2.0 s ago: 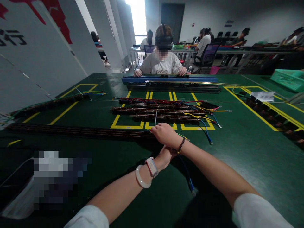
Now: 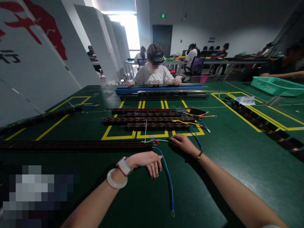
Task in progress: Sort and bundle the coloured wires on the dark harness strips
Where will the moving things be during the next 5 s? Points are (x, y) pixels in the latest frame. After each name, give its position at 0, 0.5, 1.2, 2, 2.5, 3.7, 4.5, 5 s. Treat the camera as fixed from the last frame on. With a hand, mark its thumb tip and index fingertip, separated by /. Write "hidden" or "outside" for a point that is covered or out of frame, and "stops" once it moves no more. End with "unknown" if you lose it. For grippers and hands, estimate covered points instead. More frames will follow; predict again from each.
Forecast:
blue wire with ring terminal: (169, 177) (174, 176) (172, 176) (171, 177) (172, 182) (180, 179) (179, 178) (178, 178)
green wire with yellow end: (164, 141) (162, 145) (162, 147) (162, 147) (162, 150) (157, 151) (159, 151) (163, 149)
short red wire: (156, 141) (156, 141) (156, 141) (167, 157) (157, 151) hidden (166, 155) (169, 158)
left hand: (165, 157)/(163, 171) (168, 158)/(170, 166) (156, 145)/(169, 155) (164, 150)/(168, 151) (165, 151)/(171, 155) (164, 152)/(165, 156) (164, 152)/(168, 155) (166, 152)/(169, 153)
right hand: (171, 140)/(169, 140) (163, 146)/(163, 147) (163, 149)/(166, 153) (164, 147)/(167, 157) (163, 158)/(166, 162) (166, 160)/(166, 159) (170, 165)/(169, 161) (172, 155)/(174, 157)

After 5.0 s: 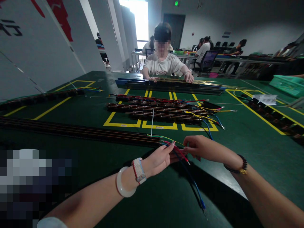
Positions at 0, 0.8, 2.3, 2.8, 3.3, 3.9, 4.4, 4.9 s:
blue wire with ring terminal: (190, 175) (181, 184) (182, 183) (182, 183) (181, 183) (181, 184) (180, 186) (181, 184)
green wire with yellow end: (173, 141) (161, 129) (172, 133) (167, 131) (161, 136) (168, 134) (171, 134) (171, 134)
short red wire: (180, 151) (172, 155) (174, 153) (174, 154) (174, 153) (174, 154) (174, 151) (166, 130)
left hand: (176, 144)/(180, 146) (172, 146)/(176, 156) (172, 145)/(177, 156) (172, 145)/(176, 155) (173, 146)/(177, 156) (173, 145)/(177, 156) (173, 144)/(176, 153) (173, 149)/(177, 153)
right hand: (183, 148)/(185, 151) (170, 120)/(173, 121) (189, 138)/(183, 134) (175, 119)/(174, 123) (165, 126)/(162, 127) (180, 121)/(183, 129) (181, 163)/(172, 157) (165, 132)/(168, 135)

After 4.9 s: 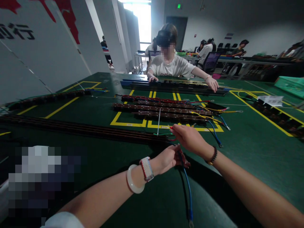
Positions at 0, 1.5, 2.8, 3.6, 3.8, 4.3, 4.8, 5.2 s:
blue wire with ring terminal: (188, 182) (159, 175) (185, 180) (199, 173) (194, 176) (191, 181) (190, 180) (193, 181)
green wire with yellow end: (166, 134) (180, 133) (176, 135) (177, 139) (179, 142) (178, 144) (180, 143) (178, 142)
short red wire: (172, 130) (174, 135) (174, 135) (186, 146) (187, 153) (185, 155) (186, 155) (185, 157)
left hand: (179, 148)/(183, 152) (180, 156)/(175, 165) (183, 158)/(180, 164) (181, 141)/(189, 152) (184, 146)/(186, 152) (181, 148)/(182, 153) (182, 146)/(183, 153) (182, 145)/(183, 152)
right hand: (171, 131)/(174, 134) (197, 132)/(194, 132) (181, 142)/(178, 134) (186, 143)/(187, 148) (186, 144)/(189, 154) (182, 157)/(182, 160) (180, 153)/(184, 155) (180, 156)/(182, 156)

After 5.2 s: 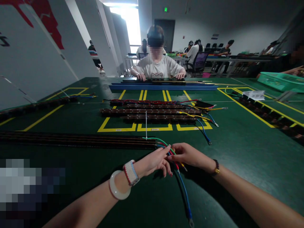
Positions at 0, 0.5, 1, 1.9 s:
blue wire with ring terminal: (182, 182) (203, 188) (197, 187) (187, 184)
short red wire: (173, 159) (162, 144) hidden hidden
right hand: (169, 158)/(172, 158) (173, 155)/(172, 155) (173, 160)/(168, 153) (175, 166)/(169, 168)

